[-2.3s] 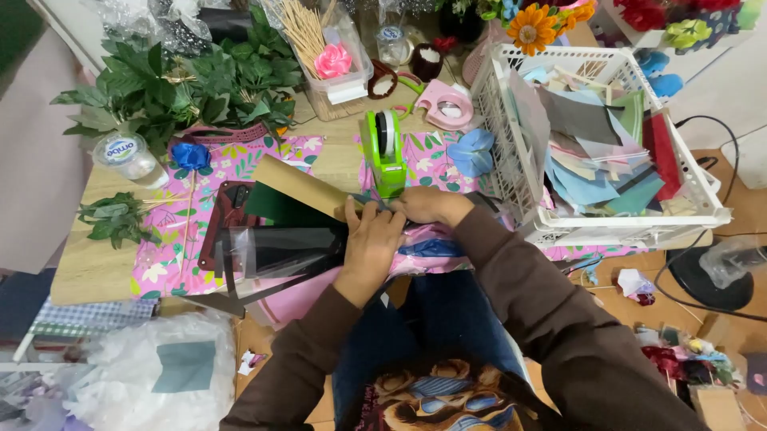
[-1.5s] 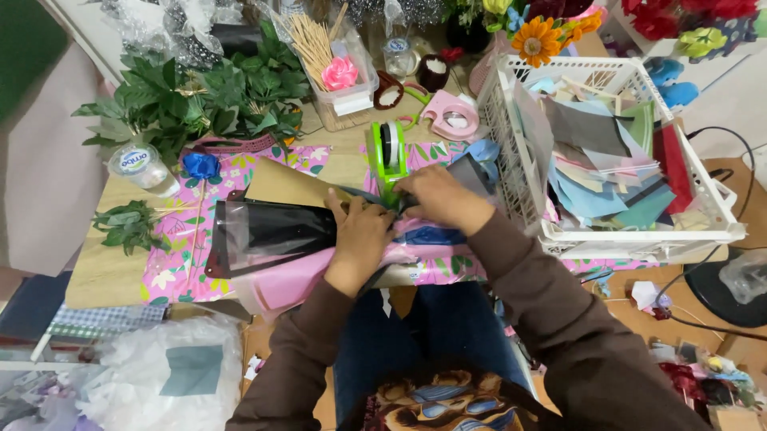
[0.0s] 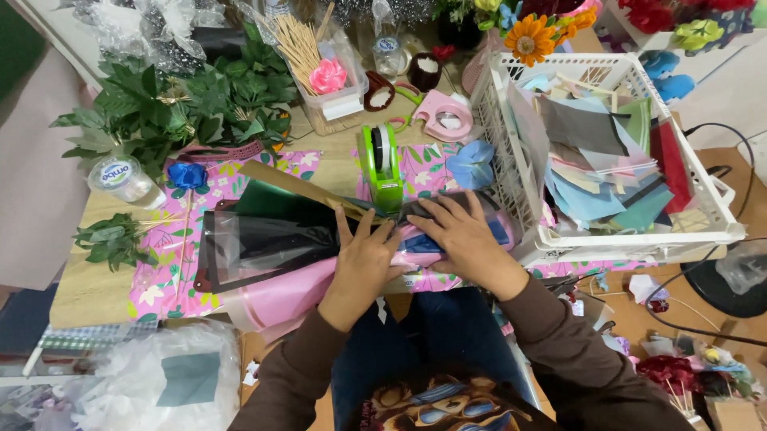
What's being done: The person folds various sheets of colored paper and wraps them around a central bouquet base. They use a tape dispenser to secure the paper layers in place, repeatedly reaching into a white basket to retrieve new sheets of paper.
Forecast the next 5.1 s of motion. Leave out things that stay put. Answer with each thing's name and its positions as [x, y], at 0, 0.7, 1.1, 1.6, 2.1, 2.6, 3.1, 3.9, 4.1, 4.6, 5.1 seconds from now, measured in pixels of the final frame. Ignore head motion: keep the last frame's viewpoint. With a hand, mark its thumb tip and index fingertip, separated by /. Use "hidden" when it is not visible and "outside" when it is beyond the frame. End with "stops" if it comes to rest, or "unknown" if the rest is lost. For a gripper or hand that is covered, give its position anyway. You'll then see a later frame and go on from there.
multicolored paper bouquet wrap: [333, 239] [345, 244] [347, 237] [368, 241] stops
light blue-gray paper sheet: [581, 127] [581, 127] [581, 127] [596, 121] [617, 99] [647, 98] [522, 199] [470, 299] [471, 301] [477, 301] [483, 317]
left hand: [406, 269]/[400, 233] [414, 269]/[406, 239] [419, 280]/[406, 241] [430, 305]/[383, 279] [466, 294]/[470, 299] [480, 295]/[483, 297] [497, 297]/[443, 228] [469, 311]/[460, 278] [475, 325]/[441, 272] [449, 304]/[444, 309] [451, 307]/[456, 302]
right hand: [434, 270]/[412, 220] [411, 224]/[406, 219] [448, 209]/[439, 197] [630, 151]/[632, 119] [642, 142]/[643, 116] [736, 114]/[738, 97] [541, 294]/[518, 284] [494, 293]/[491, 276] [467, 331]/[460, 285] [481, 295]/[462, 278] [460, 302]/[459, 292]

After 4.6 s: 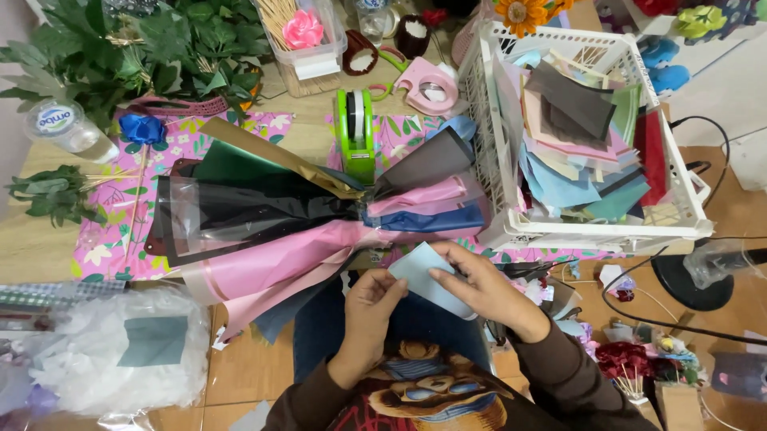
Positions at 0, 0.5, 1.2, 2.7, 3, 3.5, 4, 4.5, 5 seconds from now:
multicolored paper bouquet wrap: [326, 215] [326, 215] [326, 215] [310, 215] [310, 213] [312, 215] [310, 216] [310, 212] [308, 210]
light blue-gray paper sheet: [431, 279] [437, 295] [418, 277] [402, 222] [403, 220] [440, 226] [432, 217] stops
left hand: [404, 281]/[399, 285] [405, 284]/[411, 279] [394, 272]/[394, 269] [370, 233]/[370, 232] [374, 239]/[370, 231] [380, 251]/[374, 223] [369, 227]/[369, 233] [371, 227]/[371, 232] [375, 228]/[367, 225]
right hand: [433, 273]/[417, 255] [414, 279]/[414, 269] [410, 281]/[400, 275] [363, 147]/[371, 151] [363, 141]/[369, 151] [384, 238]/[383, 244] [374, 252]/[373, 256] [383, 252]/[380, 259] [381, 247]/[382, 252]

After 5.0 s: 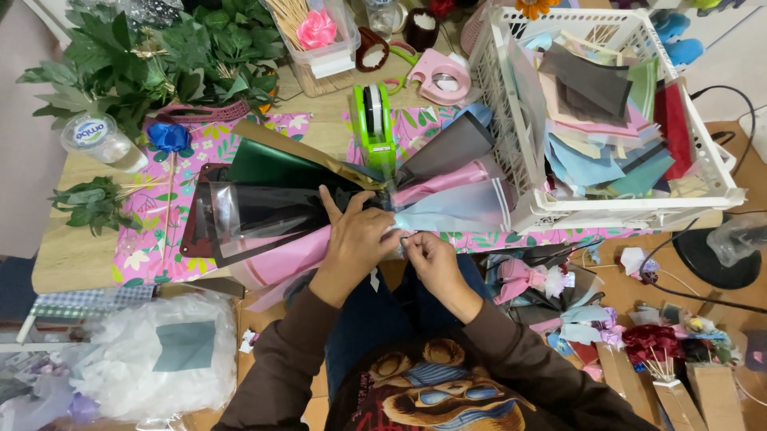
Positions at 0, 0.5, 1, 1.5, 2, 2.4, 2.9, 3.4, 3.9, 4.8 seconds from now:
light blue-gray paper sheet: [455, 208] [461, 202] [448, 212] [449, 214] [428, 222] [428, 224] [432, 224] [433, 221] [468, 208] [458, 213]
left hand: [401, 222]/[392, 221] [397, 236]/[390, 226] [400, 232]/[391, 227] [402, 233]/[393, 227] [400, 235]/[392, 232] [400, 238]/[393, 235] [397, 241]/[396, 240] [398, 259]/[393, 226] [378, 202]/[390, 188] [407, 236]/[397, 206]
right hand: [406, 242]/[406, 247] [403, 231]/[412, 236] [386, 159]/[398, 161] [383, 159]/[387, 161] [386, 167]/[390, 169] [396, 173]/[402, 177] [393, 181]/[396, 186] [394, 182]/[394, 176] [407, 232]/[396, 212] [427, 257]/[410, 240]

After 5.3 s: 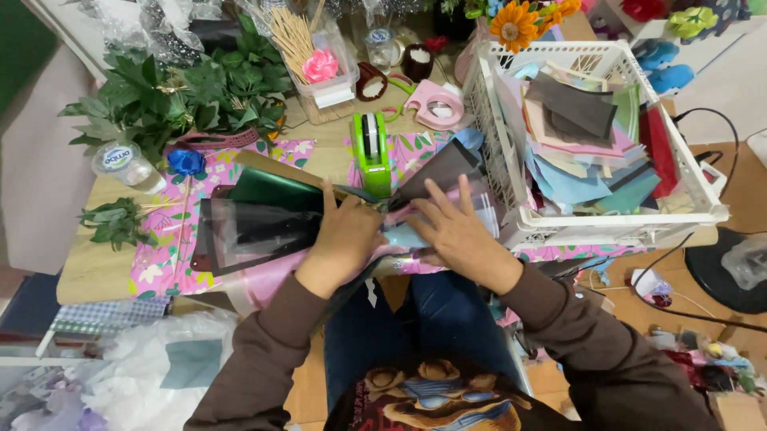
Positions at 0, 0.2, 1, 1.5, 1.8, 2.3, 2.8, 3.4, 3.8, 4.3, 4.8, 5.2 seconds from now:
multicolored paper bouquet wrap: [336, 227] [337, 226] [330, 206] [332, 198] [331, 204] [348, 197] stops
light blue-gray paper sheet: [425, 231] [458, 219] hidden hidden [433, 170] [442, 167] stops
pink paper sheet: hidden hidden hidden hidden hidden hidden [601, 69] [601, 69] [601, 69] [601, 69] [576, 85] [575, 71]
dark gray paper sheet: [573, 107] [573, 107] [573, 107] [573, 107] [573, 107] [572, 103] [561, 101] [580, 82] [585, 86] [592, 91] [599, 97] [599, 97]
red and cream paper sheets: hidden hidden hidden hidden hidden hidden hidden [562, 110] [607, 94] [608, 70] [558, 103] [558, 103]
left hand: [385, 240]/[379, 223] [400, 270]/[389, 225] [372, 229]/[371, 190] [358, 220]/[368, 191] [379, 235]/[382, 187] [436, 261]/[442, 252] [452, 280]/[463, 268] [447, 284]/[462, 268] [448, 283]/[462, 268] [450, 282]/[464, 268] [442, 284]/[457, 269] [454, 283]/[464, 267]
right hand: [426, 261]/[408, 219] [418, 259]/[401, 227] [428, 222]/[403, 184] [427, 208]/[405, 176] [443, 209]/[431, 170] [583, 134]/[584, 100] [529, 145]/[542, 104] [575, 116]/[571, 115] [659, 70]/[664, 63] [663, 80]/[667, 71] [528, 174]/[527, 124] [568, 114]/[572, 128]

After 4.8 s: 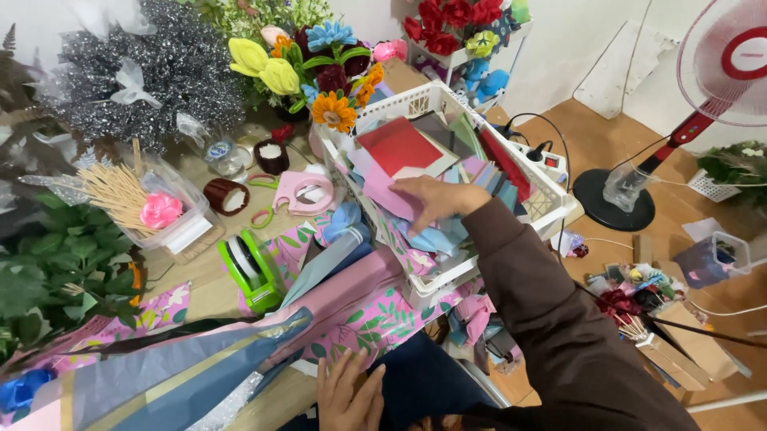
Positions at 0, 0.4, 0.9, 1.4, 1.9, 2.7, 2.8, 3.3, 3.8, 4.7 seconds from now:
multicolored paper bouquet wrap: [225, 353] [225, 353] [225, 353] [225, 353] [225, 353] [225, 353] [233, 361] [241, 369] [240, 368] [233, 363]
pink paper sheet: [386, 188] [367, 195] outside outside outside outside outside [262, 362] [279, 350] [263, 370]
left hand: [377, 386]/[384, 365] [383, 388]/[385, 369] [341, 383]/[301, 348] [354, 400]/[287, 360] [323, 387]/[322, 388] [306, 356]/[293, 345] [294, 330]/[272, 318] [298, 355]/[279, 344] [299, 352]/[284, 332] [295, 352]/[282, 343]
right hand: [409, 235]/[389, 186] [414, 173]/[424, 182] [364, 379]/[377, 374] [343, 378]/[332, 369] [347, 374]/[341, 372] [328, 322]/[319, 321] [308, 296]/[310, 289] [290, 314]/[283, 313] [296, 316]/[288, 311] [282, 301]/[272, 293]

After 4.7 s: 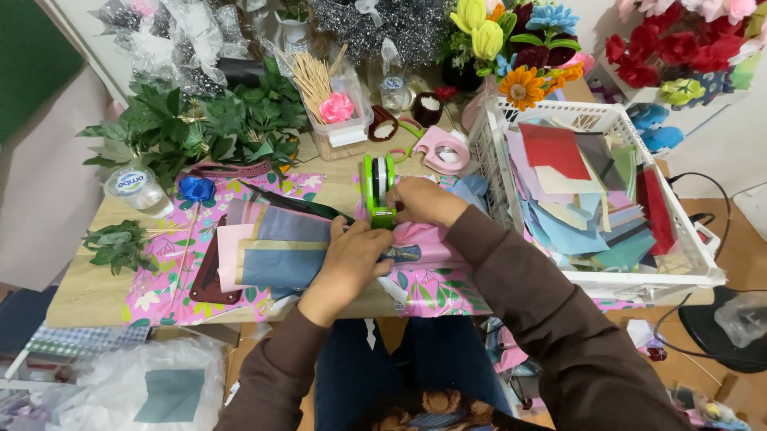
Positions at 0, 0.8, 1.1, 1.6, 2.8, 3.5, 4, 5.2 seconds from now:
multicolored paper bouquet wrap: [342, 245] [338, 248] [335, 247] [334, 246] [337, 247] [334, 251] [339, 252] [340, 265]
pink paper sheet: [422, 237] [422, 230] [420, 222] [427, 236] [435, 215] [449, 226] [452, 215] [418, 255]
left hand: [394, 262]/[387, 250] [393, 263]/[391, 245] [389, 260]/[391, 242] [389, 262]/[388, 239] [390, 263]/[383, 234] [393, 264]/[386, 245] [391, 262]/[387, 240] [398, 281]/[391, 257]
right hand: [396, 221]/[390, 211] [387, 210]/[396, 206] [386, 198]/[394, 195] [390, 217]/[396, 219] [396, 267]/[397, 272] [387, 222]/[399, 223] [383, 221]/[393, 223] [393, 233]/[392, 237]

